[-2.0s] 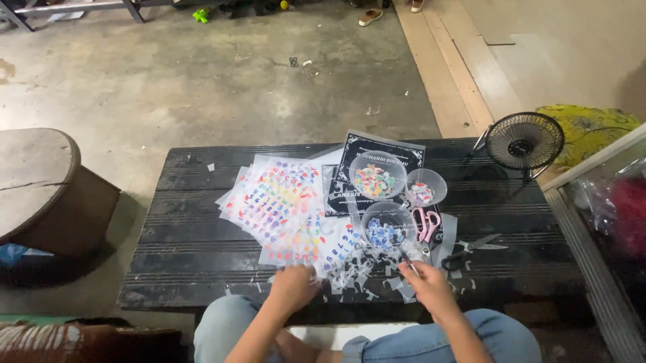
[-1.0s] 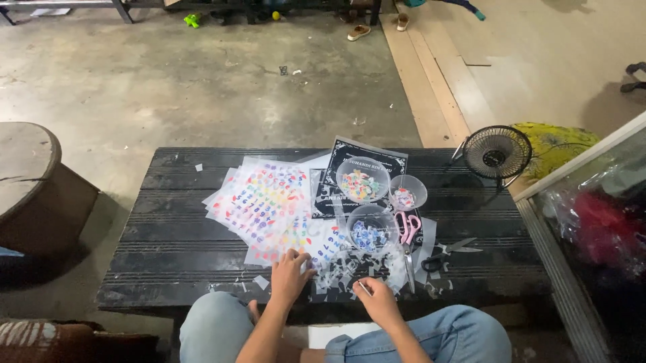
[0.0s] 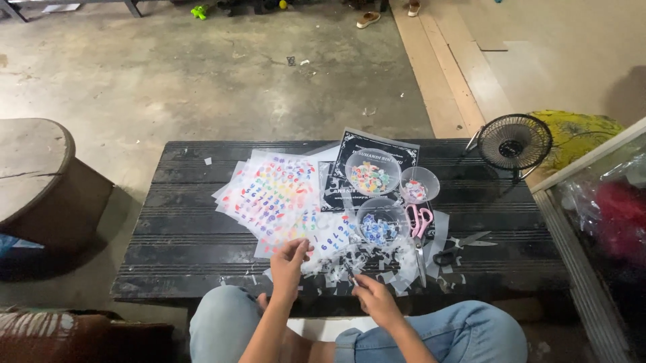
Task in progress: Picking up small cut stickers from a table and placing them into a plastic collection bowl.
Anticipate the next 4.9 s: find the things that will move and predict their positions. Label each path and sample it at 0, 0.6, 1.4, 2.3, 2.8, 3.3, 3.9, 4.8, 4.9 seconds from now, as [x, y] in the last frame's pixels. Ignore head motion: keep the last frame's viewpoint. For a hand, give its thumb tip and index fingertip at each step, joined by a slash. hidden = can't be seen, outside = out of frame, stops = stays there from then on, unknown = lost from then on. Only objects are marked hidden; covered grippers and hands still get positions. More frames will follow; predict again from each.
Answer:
small metal snips: [352, 277] [347, 276] [347, 272] [347, 271] [348, 268] [342, 262] [351, 265] [362, 267] [358, 266]
small cut sticker piece: [307, 247] [338, 269] [339, 268] [339, 267] [340, 266] [335, 259] [321, 263] [334, 276] [336, 276]
left hand: [305, 241]/[309, 241] [337, 267]/[340, 269] [338, 267]/[341, 270] [339, 268]/[342, 269] [340, 267]/[343, 268] [333, 257]/[334, 259] [318, 262]/[319, 265] [334, 274]/[335, 281] [336, 276]/[336, 283]
right hand: [355, 287]/[354, 274] [352, 283]/[341, 278] [353, 282]/[341, 279] [355, 282]/[344, 276] [354, 277]/[344, 271] [348, 267]/[338, 266] [360, 267]/[349, 269] [361, 271]/[359, 283] [359, 272]/[355, 279]

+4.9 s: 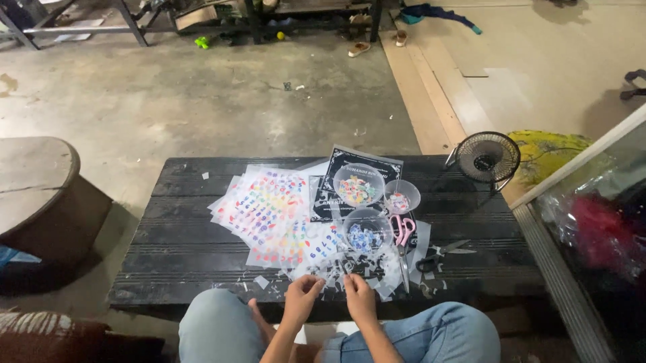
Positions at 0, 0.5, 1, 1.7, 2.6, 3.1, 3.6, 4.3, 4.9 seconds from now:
small metal snips: [345, 271] [351, 273] [355, 266] [355, 260] [349, 274] [353, 284] [352, 279] [334, 290] [331, 286]
small cut sticker piece: [323, 279] [319, 278] [309, 259] [324, 260] [336, 284] [337, 291] [327, 284] stops
left hand: [323, 279]/[324, 286] [316, 278]/[319, 282] [309, 260]/[309, 263] [323, 262]/[326, 262] [335, 284]/[333, 288] [335, 291]/[337, 299] [322, 282]/[325, 286] stops
right hand: [346, 277]/[342, 284] [354, 278]/[349, 281] [358, 274]/[354, 269] [344, 259]/[341, 265] [339, 279]/[340, 286] [341, 285]/[340, 291] [340, 282]/[340, 288] [335, 286]/[333, 305] [336, 284]/[332, 301]

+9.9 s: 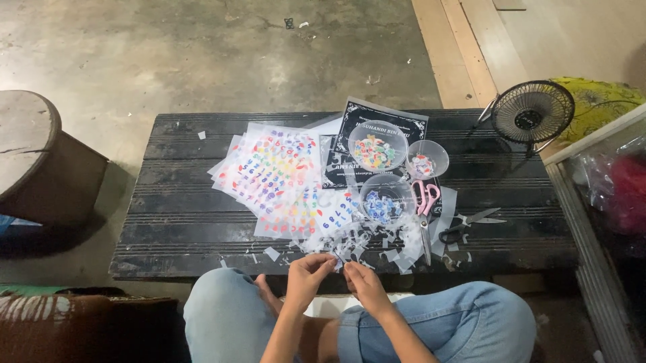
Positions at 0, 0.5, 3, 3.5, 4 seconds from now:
small metal snips: [342, 262] [342, 262] [361, 256] [362, 257] [370, 258]
small cut sticker piece: [337, 262] [338, 262] [347, 264] [350, 261] [357, 257]
right hand: [346, 265]/[350, 281] [346, 265]/[351, 281] [348, 264]/[349, 270] [349, 262]/[349, 264] [357, 259]/[354, 257]

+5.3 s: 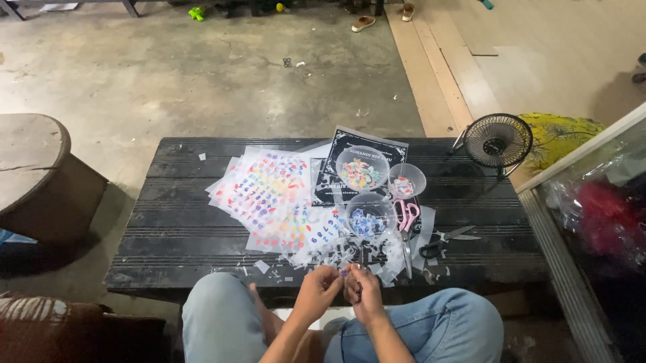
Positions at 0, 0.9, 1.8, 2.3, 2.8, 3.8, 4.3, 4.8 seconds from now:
small metal snips: [357, 270] [360, 271] [338, 271] [339, 267] [339, 266] [339, 267] [339, 267] [350, 272]
small cut sticker piece: [344, 272] [339, 268] [331, 263] [335, 264] stops
left hand: [341, 277]/[336, 287] [336, 269]/[338, 273] [328, 262]/[329, 269] [332, 266]/[332, 271] stops
right hand: [352, 267]/[347, 270] [347, 271]/[344, 274] [342, 271]/[339, 288] [343, 272]/[340, 287] [343, 272]/[340, 288] [343, 271]/[341, 287] [343, 270]/[340, 287] [352, 267]/[341, 279]

